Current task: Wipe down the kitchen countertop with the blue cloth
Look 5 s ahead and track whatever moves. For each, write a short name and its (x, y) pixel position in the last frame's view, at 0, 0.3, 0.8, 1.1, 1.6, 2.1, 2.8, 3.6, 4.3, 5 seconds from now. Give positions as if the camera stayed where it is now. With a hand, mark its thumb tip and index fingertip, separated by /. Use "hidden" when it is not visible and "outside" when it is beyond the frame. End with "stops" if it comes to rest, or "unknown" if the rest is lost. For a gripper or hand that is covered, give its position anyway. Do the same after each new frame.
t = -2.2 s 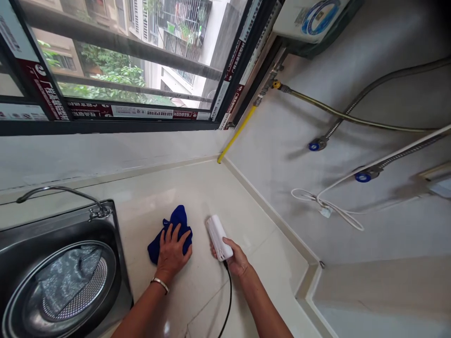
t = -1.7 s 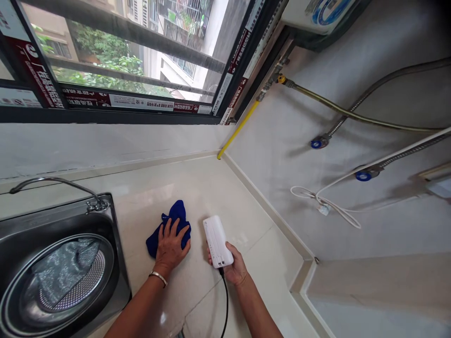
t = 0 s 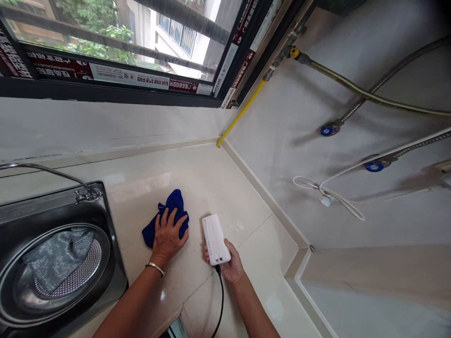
blue cloth: (166, 218) (166, 218) (166, 217) (166, 218) (167, 218) (166, 218) (166, 219) (165, 219) (166, 271) (161, 216)
white power bank with black cable: (216, 239) (215, 237) (215, 235) (216, 235) (215, 234) (209, 224) stops
left hand: (184, 228)/(186, 216) (184, 228)/(186, 217) (184, 228)/(186, 216) (185, 228)/(186, 217) (185, 228)/(186, 217) (185, 228)/(186, 217) (185, 228)/(186, 217) (182, 227)/(184, 215) (173, 288)/(186, 273) (176, 217)/(176, 207)
right hand: (224, 238)/(207, 242) (222, 236)/(208, 241) (222, 233)/(207, 237) (223, 232)/(208, 237) (222, 230)/(209, 235) (205, 227)/(207, 229) (201, 231)/(212, 222) (237, 264)/(243, 254) (238, 283)/(242, 267) (240, 283)/(248, 269)

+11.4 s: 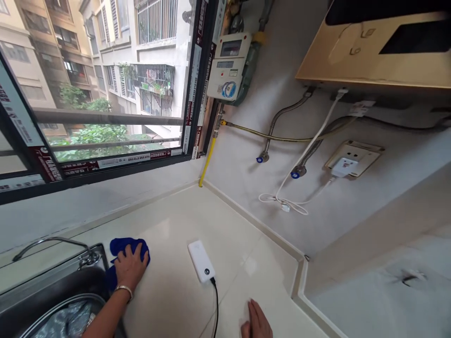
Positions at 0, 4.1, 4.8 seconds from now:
blue cloth: (127, 260) (134, 279) outside
left hand: (144, 252)/(139, 243) (150, 271)/(148, 258) outside

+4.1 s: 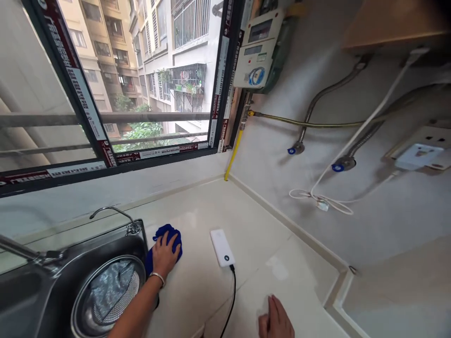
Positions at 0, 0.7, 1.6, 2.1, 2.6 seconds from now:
blue cloth: (164, 248) (152, 326) (198, 274) (164, 311) hidden
left hand: (177, 245)/(176, 234) (167, 332)/(173, 309) (210, 280)/(214, 267) (177, 318)/(183, 299) unknown

